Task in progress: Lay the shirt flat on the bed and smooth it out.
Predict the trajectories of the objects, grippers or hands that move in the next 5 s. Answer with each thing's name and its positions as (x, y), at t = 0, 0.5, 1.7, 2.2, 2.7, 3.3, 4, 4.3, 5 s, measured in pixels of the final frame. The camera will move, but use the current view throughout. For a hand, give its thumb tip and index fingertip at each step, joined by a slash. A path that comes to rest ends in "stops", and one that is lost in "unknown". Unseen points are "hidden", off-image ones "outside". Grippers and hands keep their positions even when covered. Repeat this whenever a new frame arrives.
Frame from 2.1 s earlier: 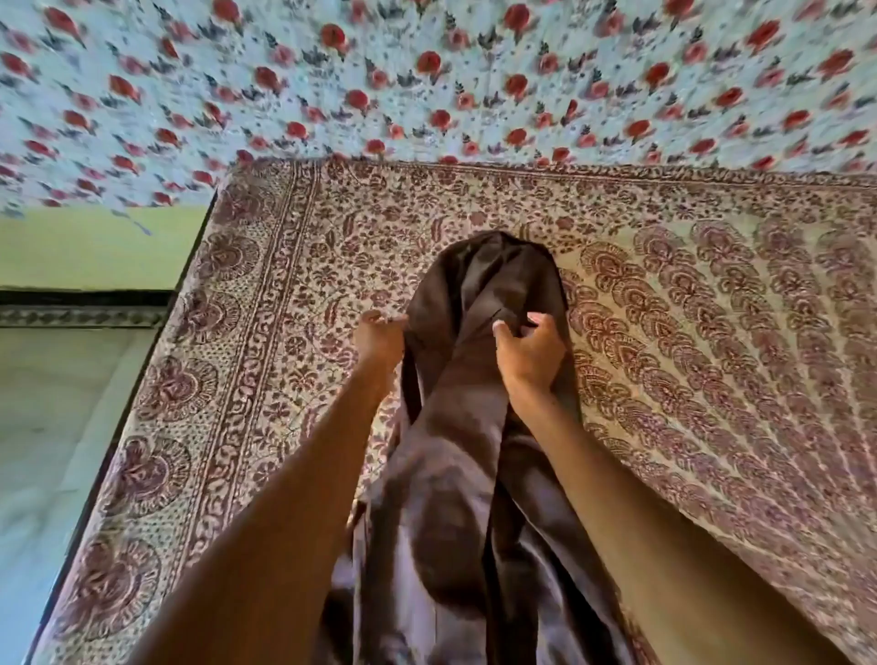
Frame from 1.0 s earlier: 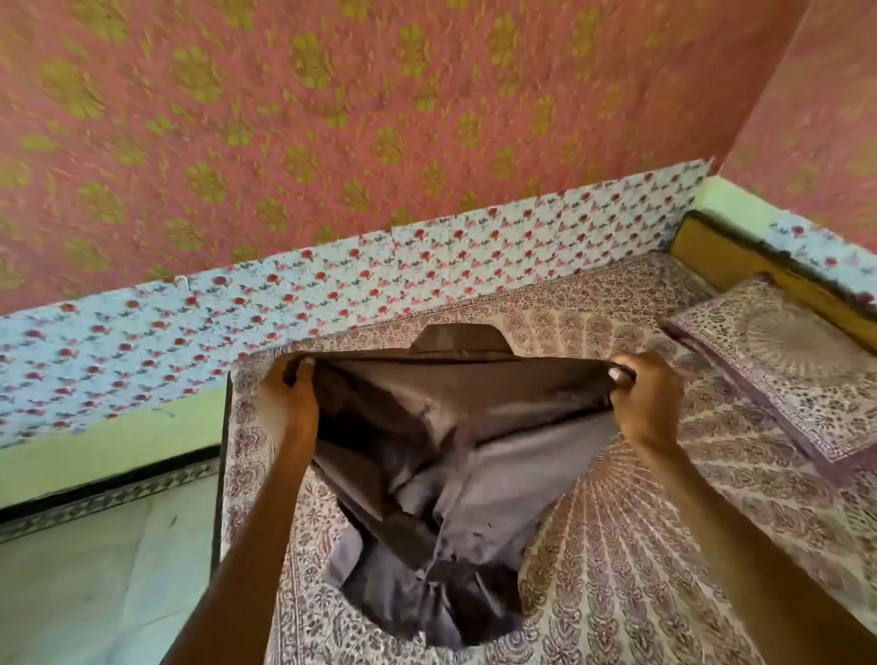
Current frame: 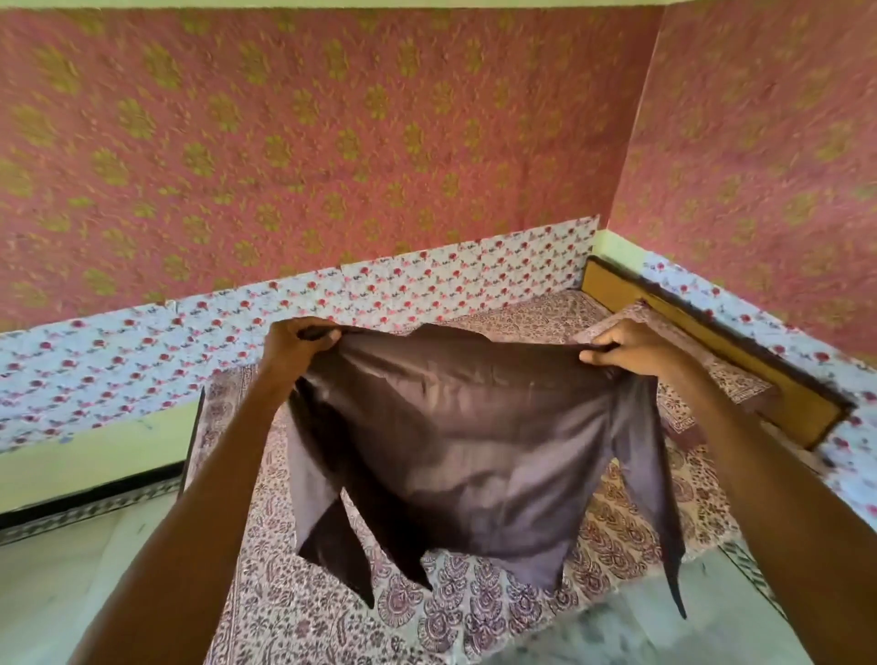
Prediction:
dark brown long-sleeved shirt: (473, 452) (458, 469) (455, 456) (455, 445) (455, 449) (452, 452) (456, 450) (449, 448) (452, 463)
left hand: (338, 336)/(336, 334) (369, 381)/(368, 376) (403, 399)/(397, 399) (440, 384)/(430, 394) (432, 391)/(423, 379) (487, 423)/(485, 395) (492, 414)/(488, 392) (510, 439)/(508, 422) (505, 517)/(510, 501)
right hand: (576, 354)/(591, 361) (549, 379)/(546, 372) (503, 397)/(503, 394) (461, 382)/(470, 391) (468, 386)/(474, 386) (517, 399)/(520, 401) (531, 398)/(540, 406) (550, 424)/(560, 431) (528, 524)/(548, 528)

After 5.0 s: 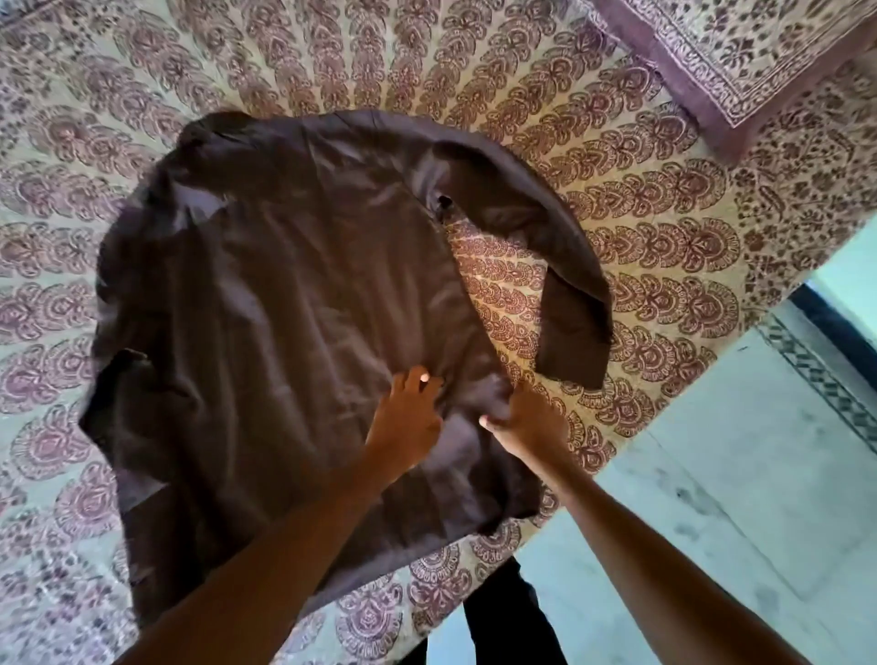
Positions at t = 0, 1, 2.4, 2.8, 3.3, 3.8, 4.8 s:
dark brown long-sleeved shirt: (302, 350) (321, 380) (325, 386) (328, 386) (302, 411) (277, 441) (311, 427)
left hand: (436, 418)/(439, 379) (469, 513)/(463, 479) (457, 592)/(472, 552) (342, 637)/(344, 602) (219, 622)/(201, 616) (254, 642)/(258, 647) outside/(370, 629)
right hand: (481, 416)/(513, 400) (544, 478)/(542, 479) (556, 495)/(553, 514) (483, 561)/(496, 587) (347, 612)/(353, 647) (360, 614)/(333, 604) (441, 599)/(447, 611)

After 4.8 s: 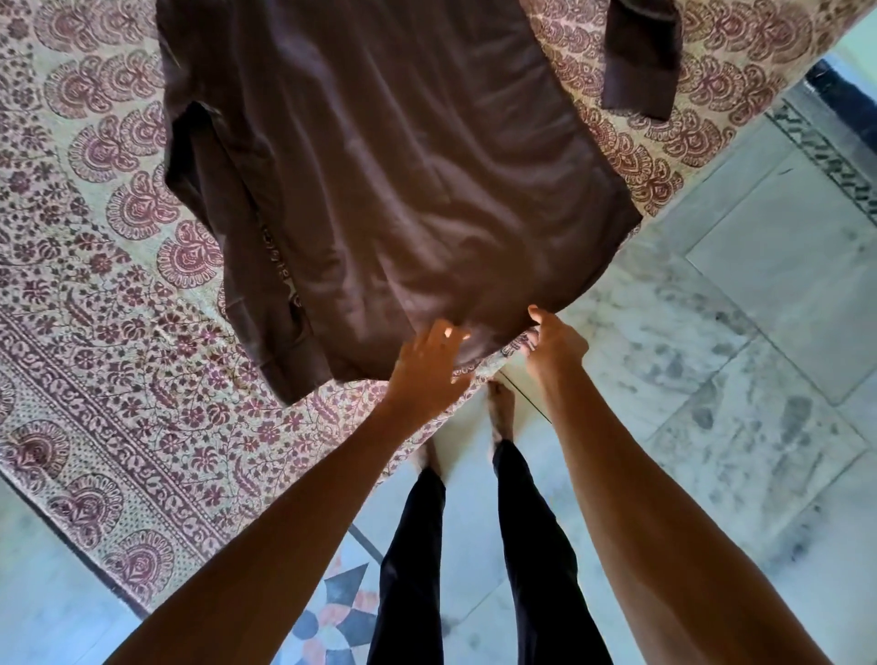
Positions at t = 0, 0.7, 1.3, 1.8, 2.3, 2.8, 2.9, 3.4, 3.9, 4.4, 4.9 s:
dark brown long-sleeved shirt: (397, 123) (401, 122) (398, 122) (401, 122) (399, 122) (396, 120) (392, 119) (403, 104) stops
left hand: (470, 374)/(461, 332) (441, 310)/(436, 290) (456, 306)/(458, 303) (454, 308)/(471, 316) (480, 323)/(487, 281) (497, 319)/(504, 318) (501, 299)/(511, 294) (558, 286)/(572, 290) (513, 274)/(512, 248) (539, 240)/(528, 193) (496, 169)/(488, 136)
right hand: (523, 308)/(529, 318) (574, 290)/(539, 306) (514, 314)/(506, 310) (505, 288)/(512, 300) (519, 317)/(526, 322) (602, 311)/(596, 301) (622, 282)/(617, 280) (633, 213)/(638, 221) (645, 213)/(667, 186) (645, 201)/(656, 194) (602, 157)/(600, 132)

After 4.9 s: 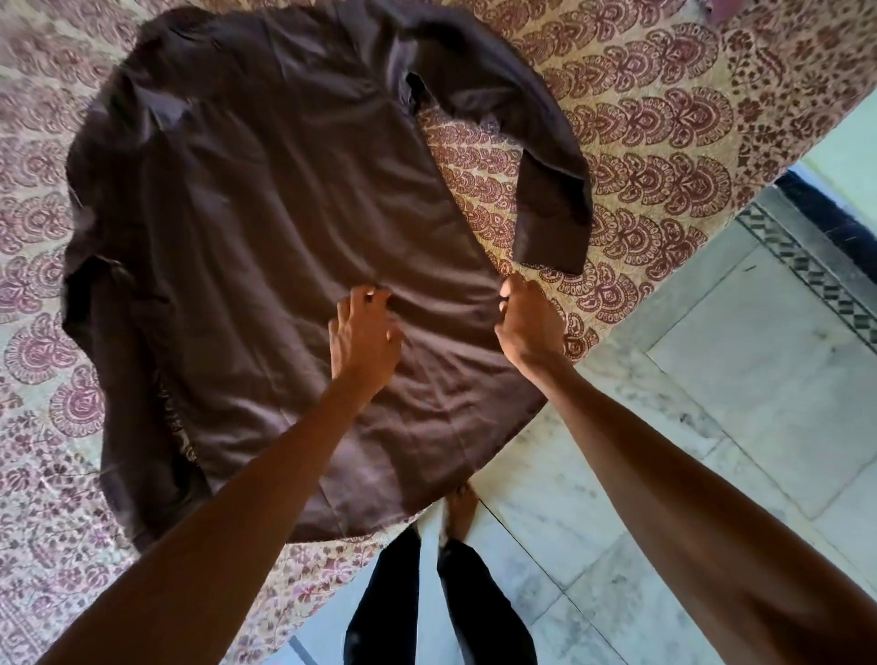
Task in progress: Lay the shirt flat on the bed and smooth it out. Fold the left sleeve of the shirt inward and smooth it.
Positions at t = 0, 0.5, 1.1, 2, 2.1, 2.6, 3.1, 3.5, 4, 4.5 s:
dark brown long-sleeved shirt: (295, 274) (288, 261) (299, 214) (283, 210) (283, 214) (271, 219) (270, 209) (264, 223) (258, 239) (208, 234)
left hand: (394, 329)/(387, 294) (393, 216)/(397, 193) (342, 75)/(341, 50) (181, 161)/(171, 140) (104, 171)/(81, 163) (81, 137)/(87, 150) (66, 129)/(55, 134) (72, 192)/(29, 173) (57, 290)/(69, 309) outside/(0, 292)
right hand: (509, 315)/(507, 289) (432, 169)/(443, 168) (403, 78)/(418, 99) (287, 172)/(283, 163) (245, 191)/(240, 183) (150, 166)/(152, 129) (147, 171)/(158, 129) (120, 247)/(139, 247) (131, 316)/(140, 306) (70, 260)/(38, 247)

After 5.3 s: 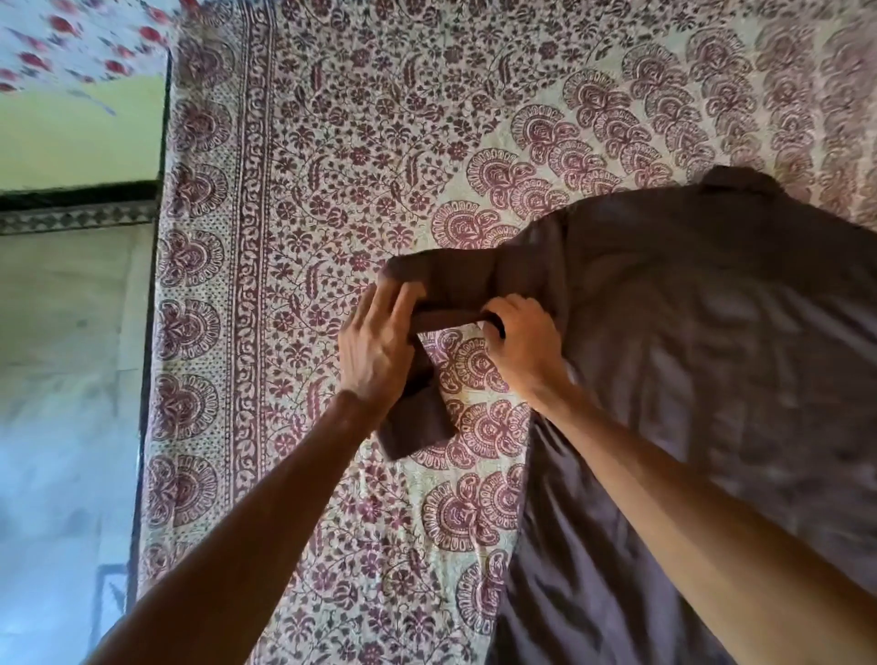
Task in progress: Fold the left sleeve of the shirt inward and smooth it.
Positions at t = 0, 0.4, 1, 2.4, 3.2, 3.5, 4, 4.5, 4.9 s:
dark brown long-sleeved shirt: (740, 446) (702, 448) (681, 452) (696, 414) (578, 352) (545, 356) (668, 407) (719, 403) (595, 354)
left hand: (389, 320)/(410, 291) (352, 350)/(360, 342) (393, 309)/(388, 306) (413, 279)/(398, 239) (209, 255)/(165, 270) (181, 278)/(169, 288) (385, 290)/(377, 260) (468, 262)/(451, 229) (290, 275)/(259, 251)
right hand: (484, 324)/(484, 315) (503, 358)/(487, 341) (450, 336)/(437, 329) (492, 273)/(524, 239) (321, 315)/(325, 295) (315, 321)/(304, 309) (477, 267)/(493, 246) (538, 254)/(558, 223) (378, 285)/(399, 243)

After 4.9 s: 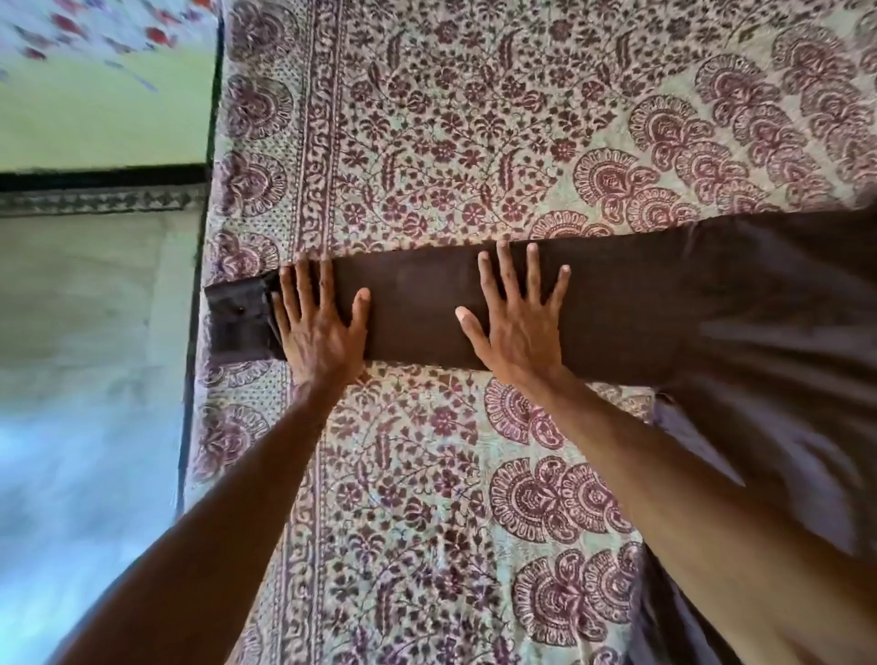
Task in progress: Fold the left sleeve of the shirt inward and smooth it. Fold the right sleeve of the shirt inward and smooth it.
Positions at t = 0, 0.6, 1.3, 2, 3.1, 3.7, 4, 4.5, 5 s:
dark brown long-sleeved shirt: (795, 439) (725, 431) (778, 464) outside outside outside outside outside outside
left hand: (361, 293)/(323, 261) (364, 321)/(359, 278) (300, 330)/(278, 290) (631, 427)/(638, 391) outside outside outside outside outside
right hand: (465, 310)/(490, 260) (399, 336)/(404, 291) (445, 348)/(463, 296) (732, 426)/(732, 405) outside outside outside outside outside

